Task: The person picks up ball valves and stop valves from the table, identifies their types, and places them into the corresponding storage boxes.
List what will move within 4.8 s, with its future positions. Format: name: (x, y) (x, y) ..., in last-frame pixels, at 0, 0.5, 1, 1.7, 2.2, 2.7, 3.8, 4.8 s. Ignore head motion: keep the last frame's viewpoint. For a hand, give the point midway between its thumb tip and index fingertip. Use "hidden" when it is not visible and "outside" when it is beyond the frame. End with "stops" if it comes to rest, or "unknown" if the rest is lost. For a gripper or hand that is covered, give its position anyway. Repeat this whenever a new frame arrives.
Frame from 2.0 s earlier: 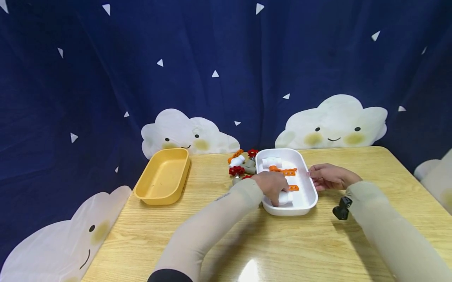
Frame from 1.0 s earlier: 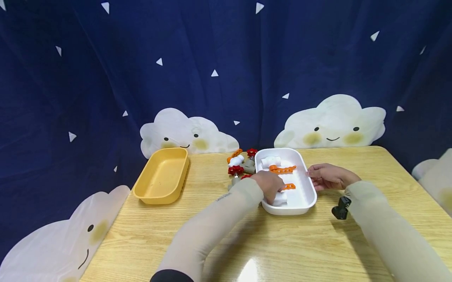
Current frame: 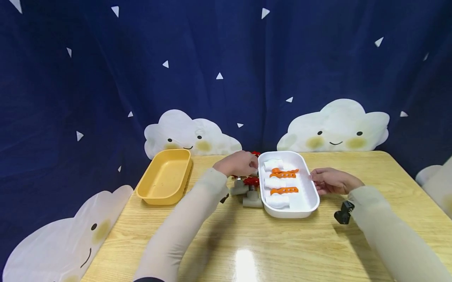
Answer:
white ball valve with orange handle: (239, 161) (239, 161) (239, 161) (239, 161) (239, 161) (239, 160) (225, 165) (223, 163)
left hand: (257, 169) (241, 162) (230, 159) (236, 163) (238, 161) (240, 164) (227, 172) (226, 168)

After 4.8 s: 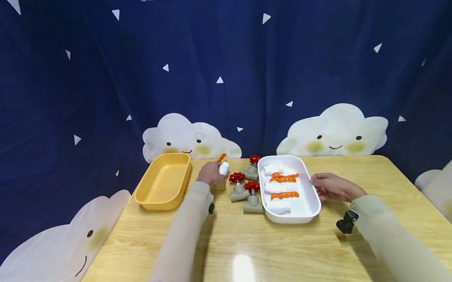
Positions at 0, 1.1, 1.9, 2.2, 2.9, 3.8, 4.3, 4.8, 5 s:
white ball valve with orange handle: (223, 167) (248, 160) (257, 166) (262, 168) (275, 171) (284, 173) (284, 173) (293, 177) (296, 179)
left hand: (226, 172) (246, 164) (255, 169) (260, 172) (273, 177) (284, 180) (283, 180) (291, 186) (295, 188)

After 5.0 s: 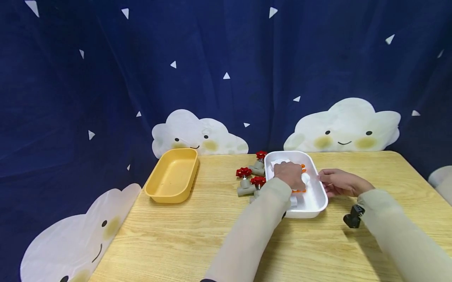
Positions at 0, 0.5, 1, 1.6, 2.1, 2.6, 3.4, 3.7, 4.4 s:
left hand: (301, 183) (302, 185) (304, 185) (302, 183) (289, 169) (252, 177) (235, 192) (235, 196) (230, 196)

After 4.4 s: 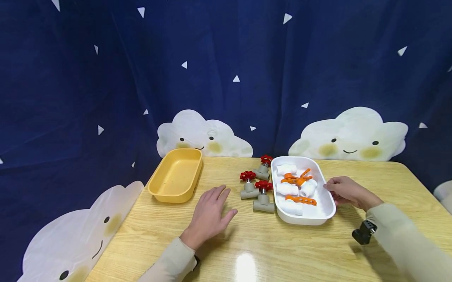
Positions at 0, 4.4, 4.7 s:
white plastic storage box: (303, 190) hidden (379, 185)
left hand: (235, 199) (228, 197) (226, 195)

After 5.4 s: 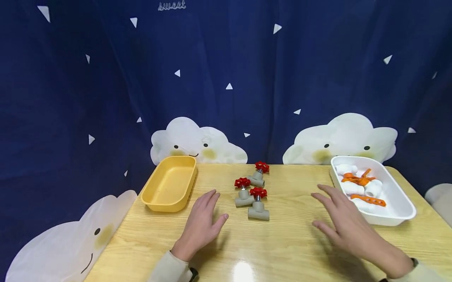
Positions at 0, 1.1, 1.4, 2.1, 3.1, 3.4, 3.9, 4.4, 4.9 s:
yellow plastic storage box: (169, 184) (169, 184) (169, 184) (169, 184) (171, 183) (171, 183) (172, 183) (173, 184) (185, 187)
left hand: (225, 203) (218, 203) (198, 190) (164, 174) (150, 179) (155, 183) (153, 184) (155, 185) (164, 183)
right hand: (311, 207) (300, 224) (303, 226) (306, 227) (306, 230) (305, 229) (310, 232) (312, 237) (315, 239)

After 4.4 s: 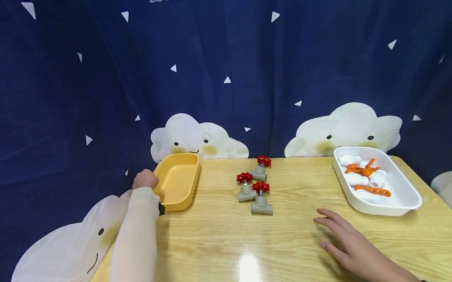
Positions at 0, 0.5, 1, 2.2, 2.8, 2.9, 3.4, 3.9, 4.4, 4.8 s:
yellow plastic storage box: (174, 182) (187, 184) (204, 184) (226, 190) (239, 191) stops
left hand: (156, 183) (166, 181) (182, 182) (206, 189) (220, 190) (220, 190) (221, 187) stops

